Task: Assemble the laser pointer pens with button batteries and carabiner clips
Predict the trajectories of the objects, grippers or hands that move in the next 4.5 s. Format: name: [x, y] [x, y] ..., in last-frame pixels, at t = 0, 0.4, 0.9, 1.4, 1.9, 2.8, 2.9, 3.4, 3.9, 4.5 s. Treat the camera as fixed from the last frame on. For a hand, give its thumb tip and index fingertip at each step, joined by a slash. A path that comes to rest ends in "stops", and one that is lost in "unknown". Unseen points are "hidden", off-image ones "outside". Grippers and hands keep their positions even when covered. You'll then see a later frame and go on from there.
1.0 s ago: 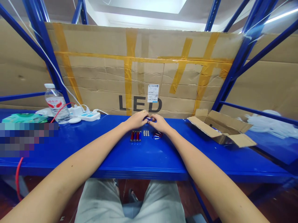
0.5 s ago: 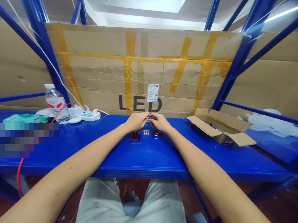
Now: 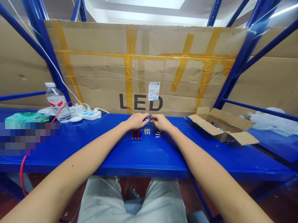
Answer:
red laser pointer body: [148, 120] [146, 119] [143, 119] [141, 119] [143, 120] [137, 121] [136, 121] [133, 121] [130, 125] [125, 130]
left hand: [148, 121]/[147, 120] [145, 124]/[144, 126] [143, 124]/[143, 127] [143, 122]/[143, 122] [146, 125]/[142, 125] [147, 127]/[145, 128] [147, 128]/[145, 128] [133, 125]/[133, 124] [129, 128]/[129, 125] [131, 129]/[130, 127]

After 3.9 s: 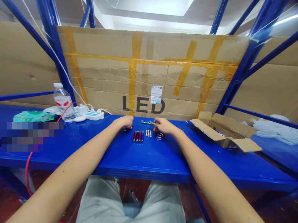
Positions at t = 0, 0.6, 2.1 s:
red laser pointer body: [132, 127] [127, 132] [131, 136]

